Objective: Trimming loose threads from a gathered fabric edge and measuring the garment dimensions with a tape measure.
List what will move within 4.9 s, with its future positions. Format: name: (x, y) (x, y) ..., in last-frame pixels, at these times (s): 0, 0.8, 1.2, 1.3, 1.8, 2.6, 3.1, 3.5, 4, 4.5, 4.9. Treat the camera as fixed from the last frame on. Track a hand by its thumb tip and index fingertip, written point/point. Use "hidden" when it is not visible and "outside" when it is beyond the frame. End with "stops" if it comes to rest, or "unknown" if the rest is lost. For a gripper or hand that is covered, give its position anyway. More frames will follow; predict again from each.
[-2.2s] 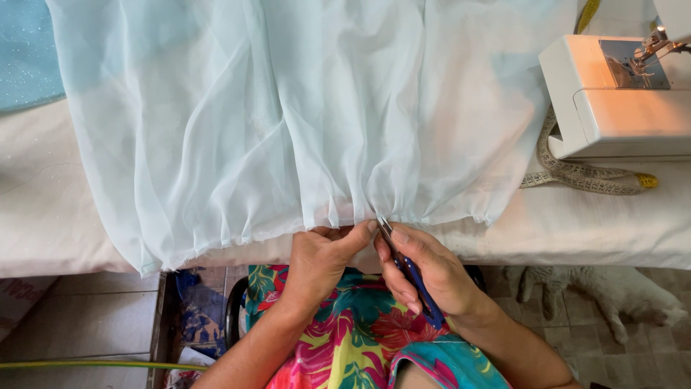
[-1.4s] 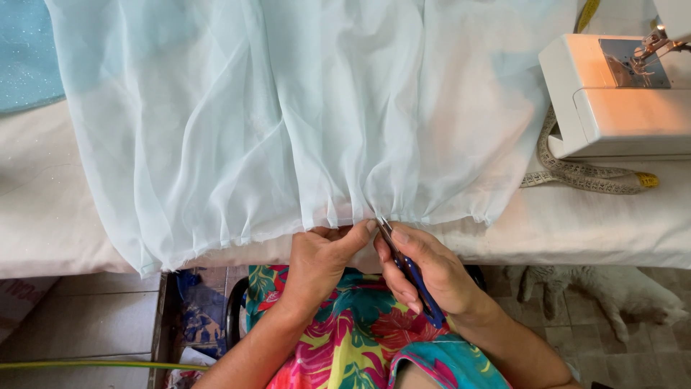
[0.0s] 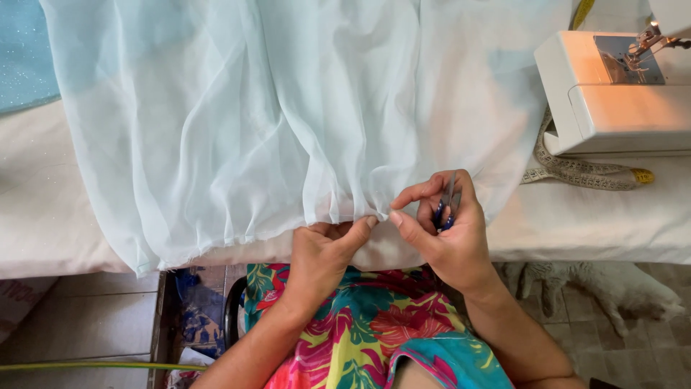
sheer pale blue gathered garment: (302, 108) (313, 95) (303, 61) (298, 58) (288, 49) stops
blue-handled thread snips: (446, 209) (452, 186) (439, 172) (436, 168) (422, 153) (413, 152) stops
left hand: (384, 212)/(374, 214) (376, 201)/(383, 194) (380, 147)/(383, 145) (376, 135)/(379, 135) (369, 118)/(375, 122) (371, 118)/(377, 118) stops
right hand: (395, 216)/(424, 198) (413, 198)/(425, 173) (376, 212)/(361, 236) (383, 160)/(368, 192) (396, 122)/(390, 154) (387, 119)/(384, 147) (386, 119)/(384, 146) (386, 119)/(384, 148) stops

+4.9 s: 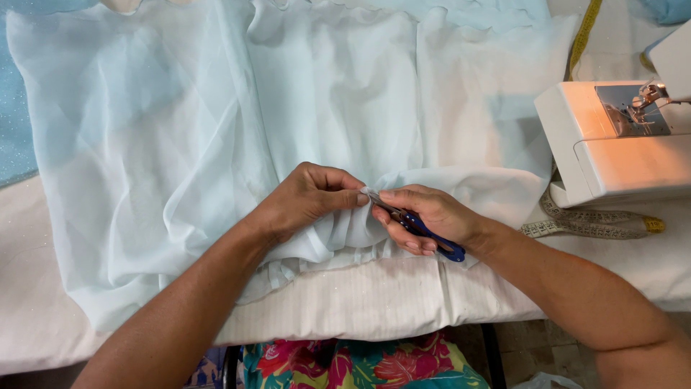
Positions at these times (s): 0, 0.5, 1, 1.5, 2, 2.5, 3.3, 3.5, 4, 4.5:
blue-handled thread snips: (417, 225) (415, 227) (414, 227) (414, 226) (422, 226) (417, 190) (407, 199) (407, 199) (410, 193) (414, 189)
left hand: (375, 201)/(378, 198) (375, 203)/(379, 198) (376, 203)/(380, 198) (375, 203)/(379, 196) (376, 204)/(379, 200) (363, 208)/(365, 195) (368, 222)/(362, 220) (366, 219)/(362, 218) (362, 212)/(357, 212) (359, 210)/(354, 209)
right hand: (385, 194)/(387, 222) (382, 195)/(385, 223) (381, 195)/(386, 222) (381, 194)/(386, 221) (392, 199)/(390, 224) (384, 197)/(396, 180) (373, 213)/(387, 192) (373, 212)/(386, 192) (378, 204)/(391, 185) (382, 205)/(393, 182)

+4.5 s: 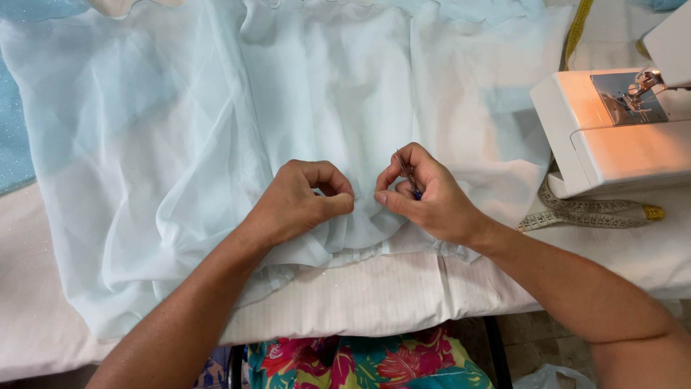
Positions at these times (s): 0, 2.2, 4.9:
sheer pale blue gathered garment: (281, 130) (324, 220) outside
blue-handled thread snips: (411, 183) (562, 247) hidden
left hand: (356, 205)/(352, 204) outside unknown
right hand: (379, 200)/(390, 176) (543, 269)/(553, 260) outside

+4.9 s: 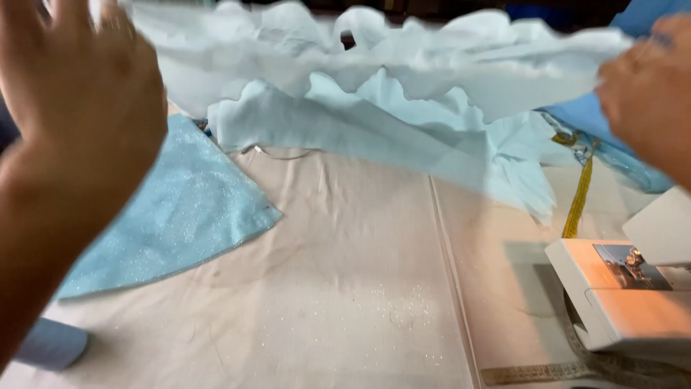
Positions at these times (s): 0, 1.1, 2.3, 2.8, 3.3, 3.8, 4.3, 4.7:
sheer pale blue gathered garment: (362, 92) (327, 228) (325, 238) (332, 230) (342, 216) (336, 221) (336, 221) (317, 226)
left hand: (136, 83)/(127, 37) (182, 369)/(190, 355) (290, 139)/(291, 117) (321, 138)/(322, 123) (319, 111)/(323, 111) (345, 175)/(339, 161) (333, 311)/(335, 293) (333, 310)/(336, 307)
right hand: (608, 93)/(616, 86) (511, 364)/(500, 366) (454, 153)/(461, 136) (450, 153)/(451, 145) (466, 126)/(465, 121) (430, 176)/(443, 160) (467, 327)/(464, 311) (497, 345)/(503, 344)

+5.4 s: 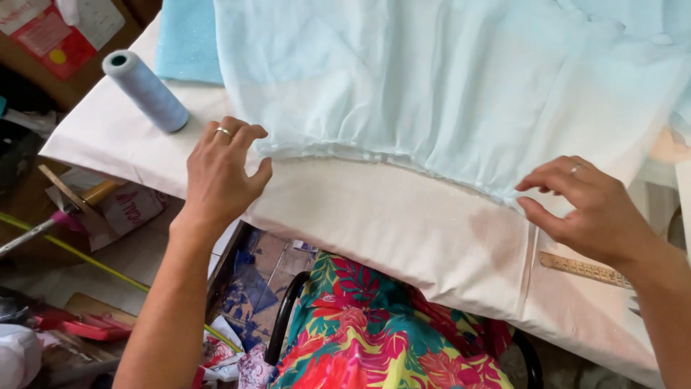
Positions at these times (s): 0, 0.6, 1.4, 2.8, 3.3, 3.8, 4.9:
sheer pale blue gathered garment: (432, 70) (435, 70) (442, 74) (413, 62) (407, 63) (422, 69) (422, 69)
yellow and white tape measure: (588, 270) (588, 270) (588, 270) (576, 200) (500, 174) (500, 172) (561, 157)
left hand: (268, 159)/(263, 134) (261, 148)/(275, 138) (291, 170)/(301, 149) (282, 201)/(272, 187) (256, 161)/(254, 154) (252, 169)/(253, 165) (293, 173)/(282, 147)
right hand: (524, 205)/(523, 190) (440, 164)/(427, 154) (522, 208)/(501, 197) (324, 150)/(325, 142) (276, 125)/(276, 138) (278, 146)/(277, 144) (398, 136)/(395, 135)

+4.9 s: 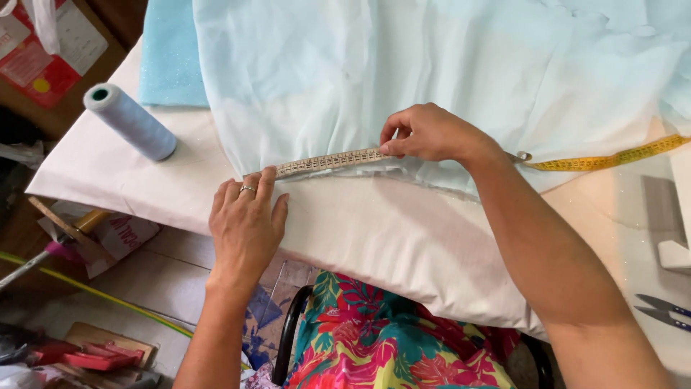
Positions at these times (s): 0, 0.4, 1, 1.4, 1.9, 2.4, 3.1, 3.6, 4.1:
sheer pale blue gathered garment: (416, 76) (416, 76) (416, 76) (416, 76) (416, 76) (416, 76) (416, 76) (411, 89) (416, 93)
yellow and white tape measure: (551, 164) (563, 164) (567, 162) (563, 165) (518, 183) (558, 193) (569, 192) (518, 191) (552, 212)
left hand: (284, 195)/(271, 170) (289, 194)/(282, 178) (296, 191)/(287, 176) (412, 203)/(393, 171) (420, 200)/(400, 171) (419, 199)/(402, 175) (418, 199)/(398, 168) (418, 200)/(406, 172) (419, 199)/(407, 177)
right hand: (386, 151)/(384, 150) (401, 162)/(399, 158) (399, 168)/(398, 165) (399, 166)/(398, 163) (504, 181)/(500, 182) (556, 200)/(550, 193) (580, 216)/(597, 212) (557, 214)/(562, 218) (556, 234)/(567, 231)

